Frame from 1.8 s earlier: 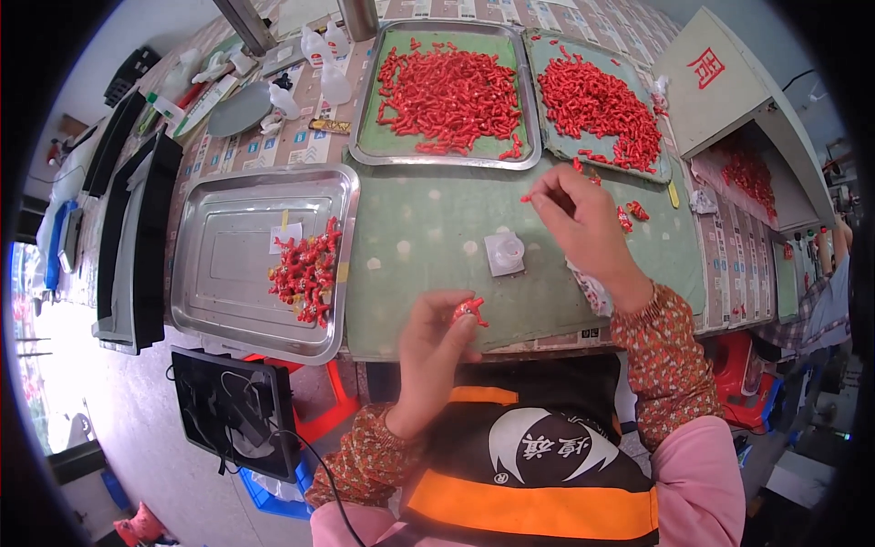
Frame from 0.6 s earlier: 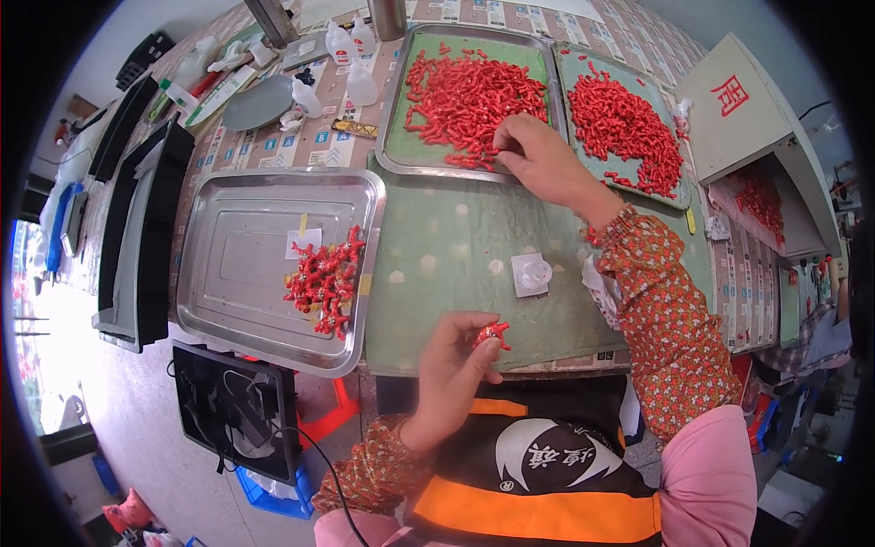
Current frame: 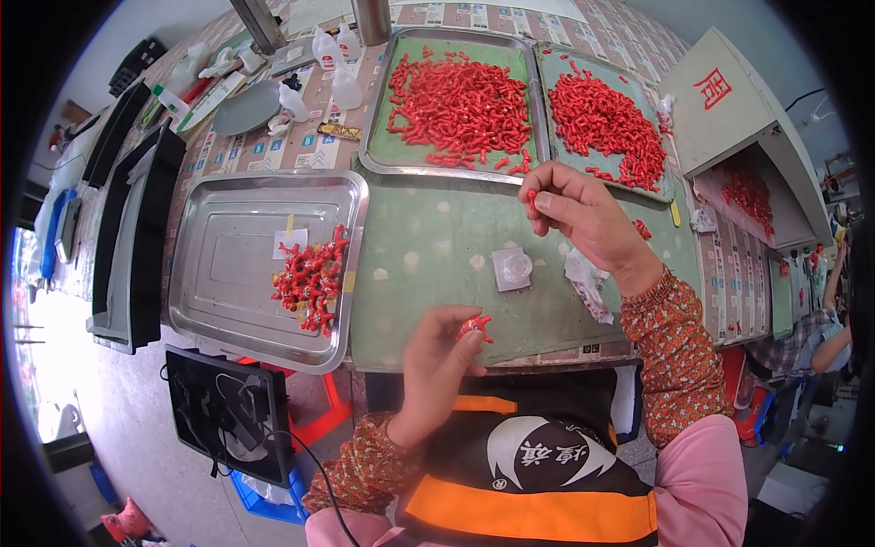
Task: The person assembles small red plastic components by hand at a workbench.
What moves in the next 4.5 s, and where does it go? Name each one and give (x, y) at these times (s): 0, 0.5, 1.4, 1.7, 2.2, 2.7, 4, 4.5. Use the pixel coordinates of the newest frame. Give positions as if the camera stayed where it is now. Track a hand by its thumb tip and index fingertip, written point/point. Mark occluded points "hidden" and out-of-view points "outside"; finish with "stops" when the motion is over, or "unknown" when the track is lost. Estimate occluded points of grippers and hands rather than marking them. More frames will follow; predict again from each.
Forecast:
small red plastic limb: (532, 196) (543, 241) (533, 266) (529, 270) (528, 270) (539, 274) (494, 336) (494, 340)
right hand: (539, 200)/(527, 200) (551, 245)/(542, 243) (545, 272)/(546, 258) (543, 276)/(540, 263) (547, 278)/(539, 263) (551, 275)/(550, 271) (511, 333)/(510, 324) (511, 343)/(505, 331)

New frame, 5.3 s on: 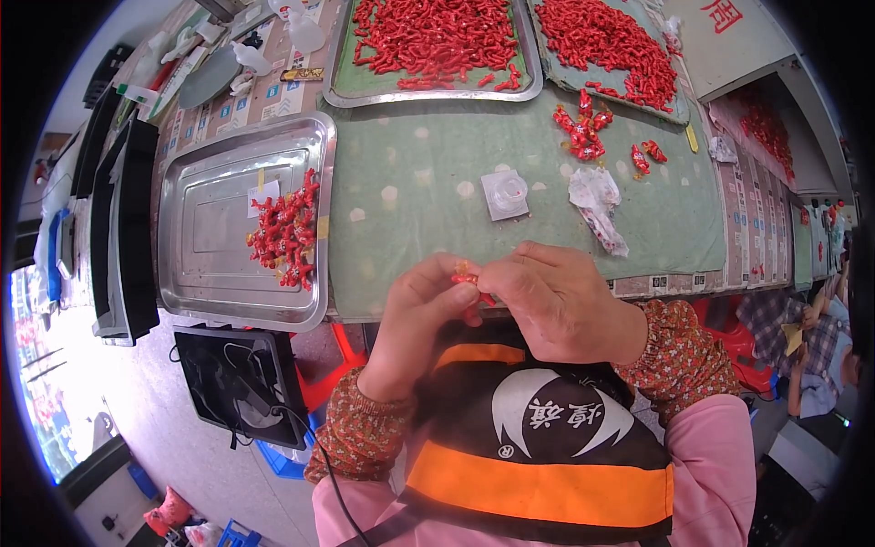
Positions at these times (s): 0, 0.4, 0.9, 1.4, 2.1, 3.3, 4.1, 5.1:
small red plastic limb: hidden hidden hidden hidden hidden hidden (503, 276) (495, 296)
right hand: (508, 291)/(482, 280) (502, 295)/(478, 282) (502, 294)/(475, 280) (505, 295)/(475, 283) (504, 296)/(473, 282) (503, 298)/(472, 286) (514, 283)/(504, 261) (504, 304)/(510, 292)

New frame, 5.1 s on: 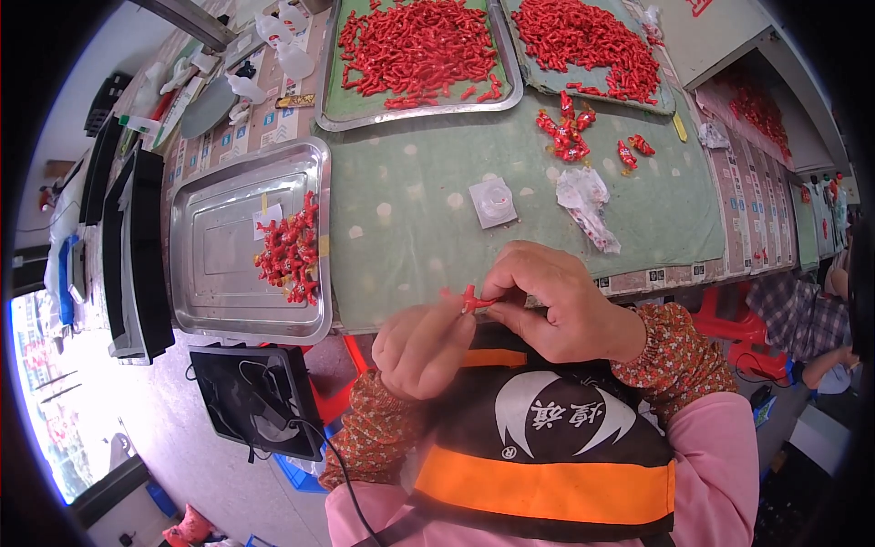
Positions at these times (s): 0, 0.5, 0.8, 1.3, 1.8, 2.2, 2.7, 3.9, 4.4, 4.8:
red and gold toy figure body: (465, 299) (365, 267) (265, 262) hidden hidden hidden hidden hidden hidden hidden
red and gold toy figure body: hidden hidden hidden hidden (567, 139) (534, 257) (466, 271) stops
small red plastic limb: hidden hidden hidden hidden hidden hidden hidden (534, 194) (511, 195) (509, 198)
left hand: (453, 315)/(469, 321) (378, 272)/(354, 270) (271, 262)/(260, 262) (239, 261)/(223, 251) (362, 275)/(351, 260) (505, 286)/(508, 250) (472, 282)/(465, 253) stops
right hand: (497, 309)/(499, 297) (516, 278)/(513, 251) (574, 219)/(574, 200) (595, 147)/(598, 136) (566, 146)/(574, 130) (559, 251)/(560, 233) (561, 66)/(563, 63) (543, 199)/(544, 186) (532, 198)/(523, 187) (538, 216)/(518, 196)

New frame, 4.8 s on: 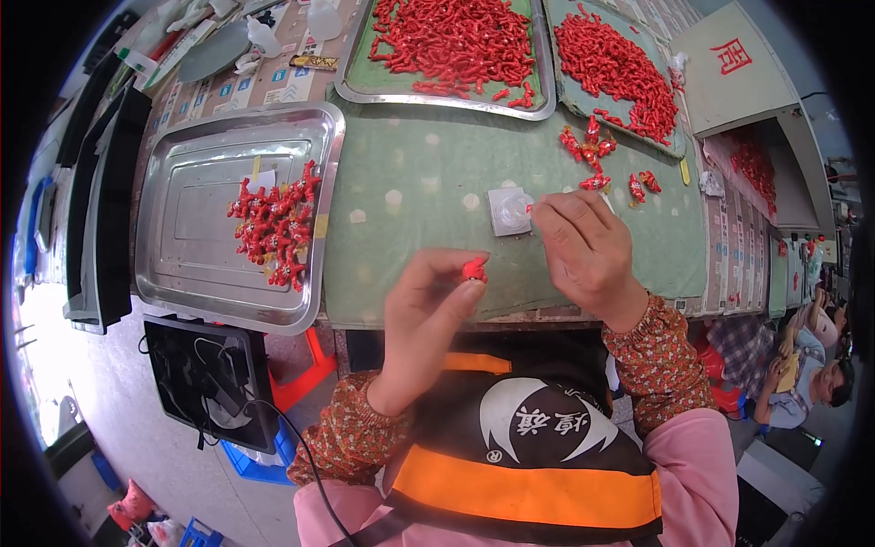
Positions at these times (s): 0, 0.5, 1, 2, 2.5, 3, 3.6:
red and gold toy figure body: (473, 269) (471, 266) (474, 272) (467, 287) (470, 293) (476, 300) (483, 304)
small red plastic limb: (529, 209) (539, 212) (527, 249) (491, 284) hidden hidden hidden
left hand: (478, 286)/(478, 260) (476, 282)/(472, 254) (478, 286)/(473, 263) (475, 303)/(463, 278) (470, 295)/(464, 283) (471, 299)/(470, 290) (470, 302)/(479, 299)
right hand: (552, 232)/(542, 209) (555, 226)/(558, 217) (539, 255)/(539, 248) (501, 304)/(511, 288) (503, 307)/(508, 295) (501, 308)/(503, 302) (512, 314)/(510, 304)

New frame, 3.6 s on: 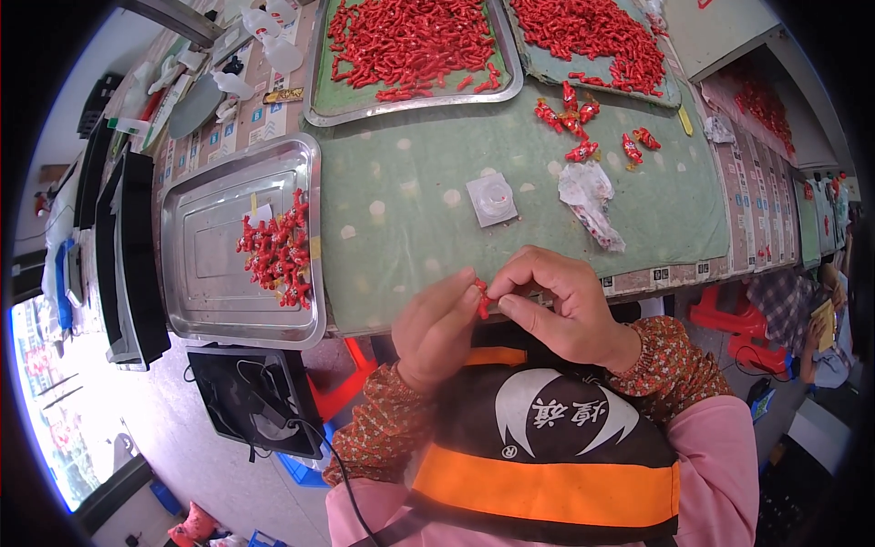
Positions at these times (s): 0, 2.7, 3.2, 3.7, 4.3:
left hand: (470, 296)/(473, 293) (476, 319)/(485, 305) (476, 318)/(486, 304) (475, 318)/(485, 303) (480, 305)/(484, 295)

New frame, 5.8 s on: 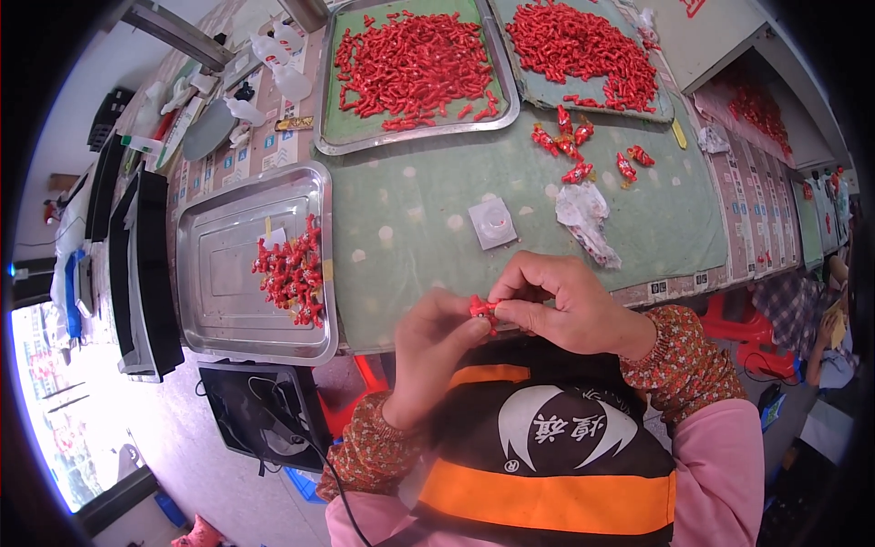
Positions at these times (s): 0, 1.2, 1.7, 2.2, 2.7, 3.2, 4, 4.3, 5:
red and gold toy figure body: (480, 309) (442, 280) (442, 268) (459, 276) (462, 278) (459, 274) (455, 280) (433, 278) (439, 282)
small red plastic limb: hidden (457, 104) (490, 227) (484, 281) (485, 288) (486, 287) (479, 291) (478, 173) hidden
left hand: (479, 320)/(472, 312) (440, 291)/(435, 269) (439, 280)/(432, 264) (469, 288)/(452, 269) (468, 288)/(454, 270) (464, 287)/(452, 270) (463, 291)/(447, 272) (439, 288)/(427, 273) (442, 294)/(431, 280)
right hand: (503, 311)/(502, 302) (469, 106)/(478, 101) (509, 234)/(517, 227) (505, 291)/(510, 286) (503, 297)/(508, 292) (502, 295)/(504, 289) (497, 298)/(504, 296) (498, 180)/(500, 173) (428, 109)/(409, 105)

